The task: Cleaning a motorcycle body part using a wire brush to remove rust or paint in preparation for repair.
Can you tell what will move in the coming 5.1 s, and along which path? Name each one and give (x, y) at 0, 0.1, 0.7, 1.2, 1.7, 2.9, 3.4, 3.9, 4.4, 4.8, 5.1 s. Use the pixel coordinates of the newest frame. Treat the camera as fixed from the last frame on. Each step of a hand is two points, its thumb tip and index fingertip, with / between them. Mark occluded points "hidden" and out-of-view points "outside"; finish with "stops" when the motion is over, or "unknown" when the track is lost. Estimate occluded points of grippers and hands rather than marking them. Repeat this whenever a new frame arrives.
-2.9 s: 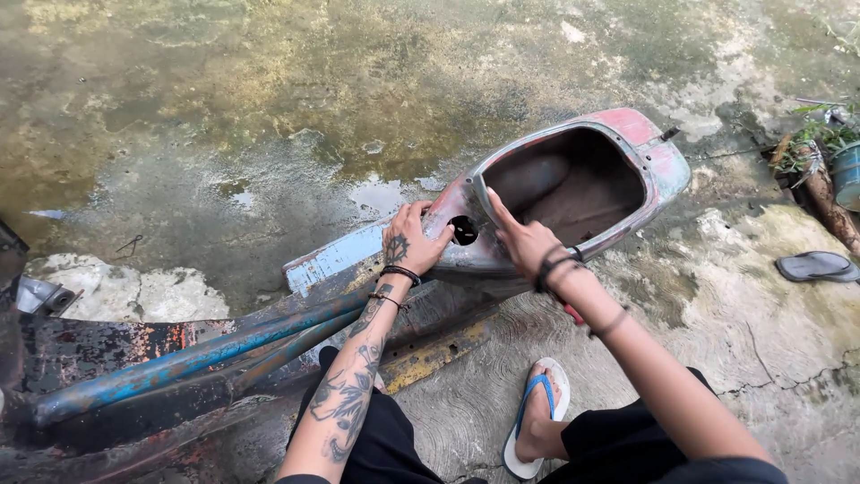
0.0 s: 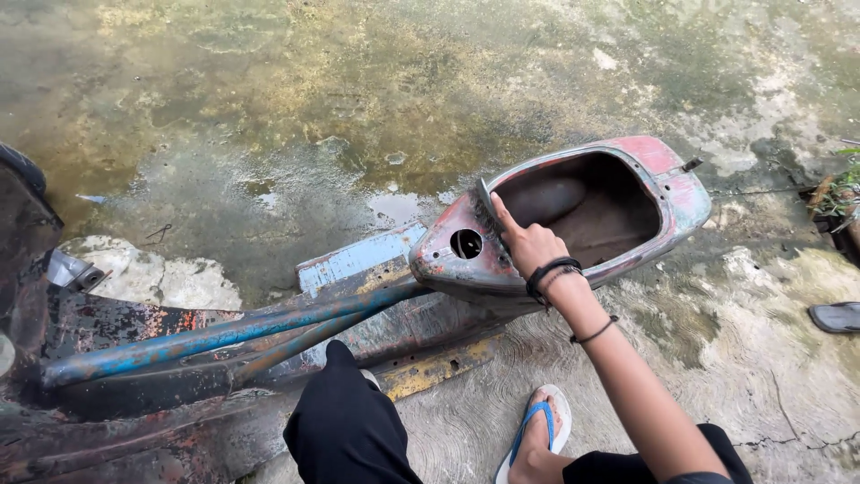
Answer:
wire brush with red handle: (493, 218) (497, 233) (485, 195) (506, 252) (491, 211) (504, 222) (530, 281) (605, 314) (592, 374) (585, 398) (588, 388)
right hand: (505, 237)/(493, 197) (521, 256)/(496, 213) (495, 211)/(486, 174) (517, 278)/(509, 237) (498, 235)/(491, 193) (511, 249)/(507, 209) (532, 314)/(539, 269) (599, 322)/(623, 292) (594, 367)/(611, 355) (587, 395)/(598, 381) (587, 389)/(602, 373)

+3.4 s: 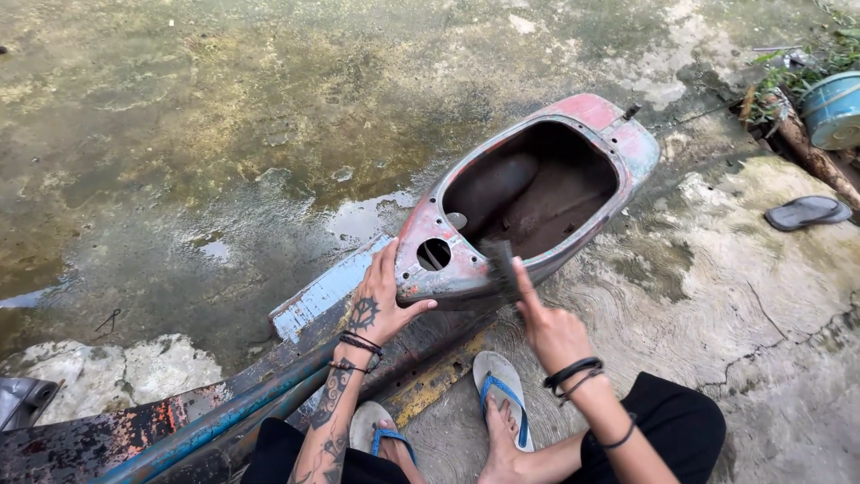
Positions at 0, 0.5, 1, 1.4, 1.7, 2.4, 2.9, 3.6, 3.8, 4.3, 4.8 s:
wire brush with red handle: (507, 276) (587, 284) (591, 344) (591, 369) (591, 358) (468, 261) (457, 246) (522, 290) (524, 286) (504, 289) (465, 239)
left hand: (440, 299)/(398, 238) (438, 300)/(398, 238) (520, 322)/(499, 264) (549, 312)/(552, 254) (542, 317)/(537, 262) (479, 325)/(471, 311) (465, 307)/(461, 295) (508, 347)/(493, 317) (508, 348)/(498, 314) (504, 348)/(491, 315) (401, 263)/(396, 258)
right hand: (518, 309)/(512, 262) (584, 293)/(598, 258) (590, 337)/(603, 319) (591, 366)/(597, 348) (590, 361)/(600, 339) (524, 298)/(518, 265) (546, 284)/(567, 248) (508, 319)/(529, 292) (510, 308)/(531, 286) (512, 300)/(516, 263) (488, 279)/(472, 245)

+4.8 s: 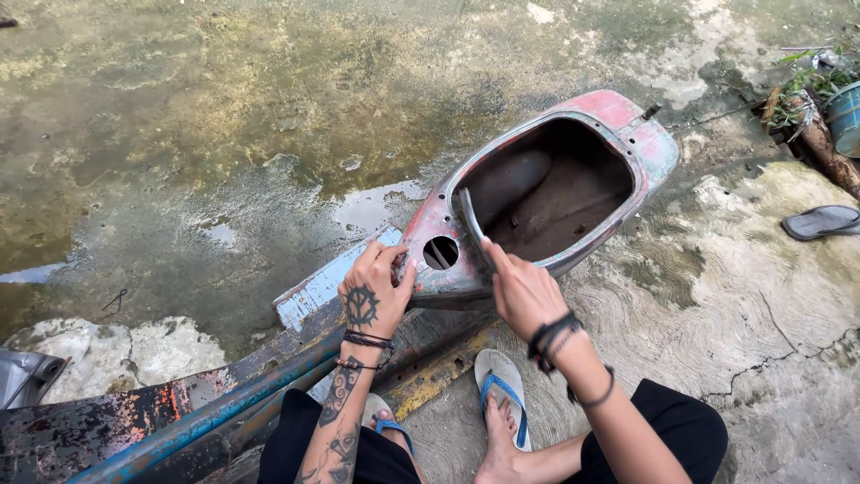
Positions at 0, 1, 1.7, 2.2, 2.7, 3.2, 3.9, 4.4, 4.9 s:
wire brush with red handle: (477, 238) (472, 253) (410, 240) (419, 212) (436, 185) (441, 180) (449, 169) (476, 229) (455, 198)
left hand: (410, 260)/(405, 255) (381, 268)/(383, 266) (405, 296)/(382, 270) stops
right hand: (499, 280)/(484, 245) (492, 289)/(472, 250) (438, 257)/(418, 232) (441, 222)/(426, 200) (459, 199)/(443, 178) (466, 196)/(454, 174) (468, 179)/(456, 162) (506, 258)/(487, 229) (479, 223)/(466, 190)

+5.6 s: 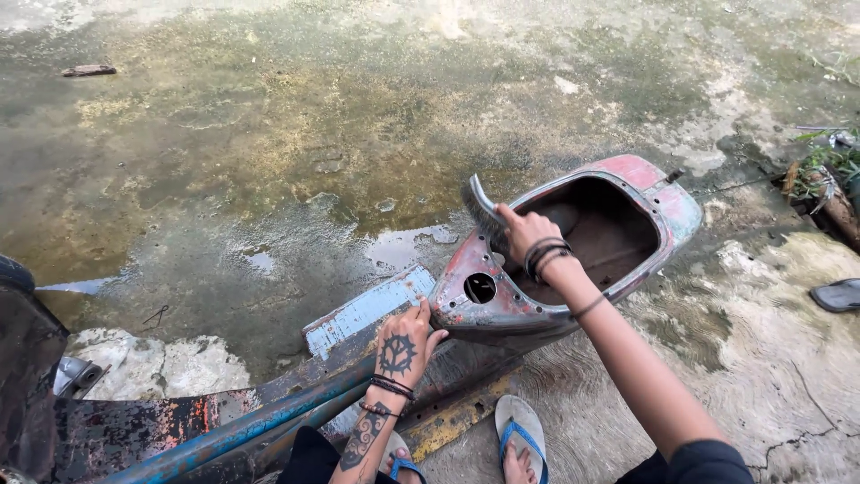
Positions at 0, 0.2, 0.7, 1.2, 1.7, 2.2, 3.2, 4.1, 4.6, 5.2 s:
wire brush with red handle: (490, 218) (495, 256) (522, 290) (423, 307) (408, 335) (409, 329) (414, 303) (409, 334) (409, 310) (410, 333)
left hand: (444, 329)/(424, 302) (445, 328)/(425, 302) (455, 315)/(433, 289) (439, 311)/(429, 311) (412, 315)/(414, 325) (408, 310)/(416, 324) (415, 299)/(416, 300) (412, 325)/(416, 328) (412, 300)/(412, 301) (416, 325)/(417, 328)
right hand: (507, 233)/(501, 212) (521, 284)/(505, 255) (535, 335)/(540, 289) (438, 394)/(447, 334) (533, 308)/(545, 273) (523, 302)/(521, 294) stops

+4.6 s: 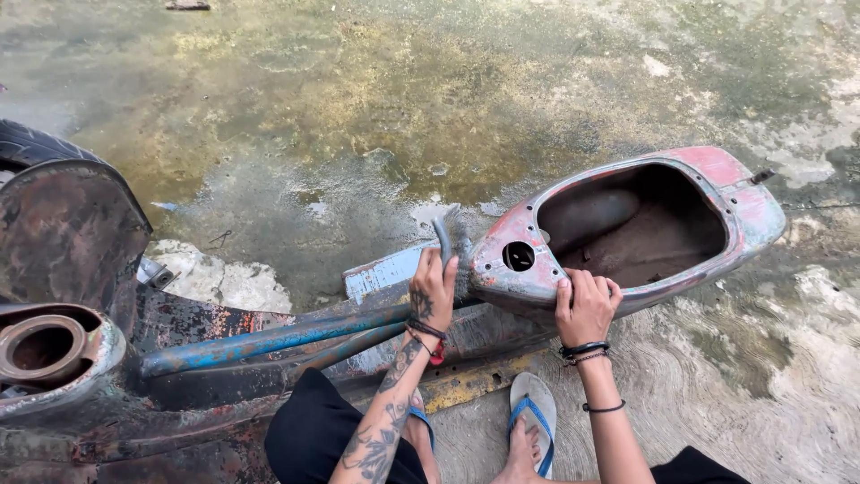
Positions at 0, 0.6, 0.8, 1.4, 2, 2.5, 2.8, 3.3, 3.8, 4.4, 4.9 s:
wire brush with red handle: (449, 266) (446, 289) (451, 263) (449, 284) (437, 265) (436, 267) (438, 267) (444, 265) (444, 276) (447, 261) (446, 260)
left hand: (453, 257)/(452, 259) (453, 282)/(453, 286) (456, 259)/(453, 263) (455, 284)/(457, 292) (439, 253)/(442, 265) (439, 257)/(443, 275) (438, 255)/(442, 272) (444, 256)/(447, 265) (446, 269)/(447, 275) (451, 259)/(452, 263) (449, 256)/(450, 259)

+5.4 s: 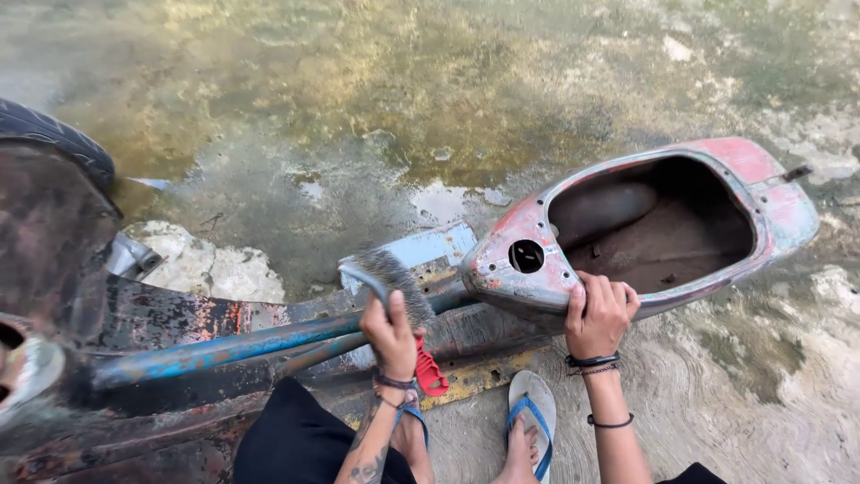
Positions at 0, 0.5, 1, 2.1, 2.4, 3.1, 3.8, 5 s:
wire brush with red handle: (394, 302) (364, 307) (453, 283) (442, 284) (446, 300) (448, 261) (433, 290) (457, 325)
left hand: (393, 295)/(405, 299) (356, 302)/(368, 318) (458, 278)/(454, 283) (444, 283)/(444, 288) (454, 303)/(446, 305) (456, 262)/(450, 267) (434, 283)/(435, 293) (444, 289)/(446, 312)
right hand: (576, 285)/(574, 277) (578, 290)/(575, 279) (577, 286)/(577, 277) (574, 283)/(576, 276) (575, 283)/(576, 277) (573, 284)/(574, 277) (574, 283)/(575, 276) (476, 376)/(449, 388)

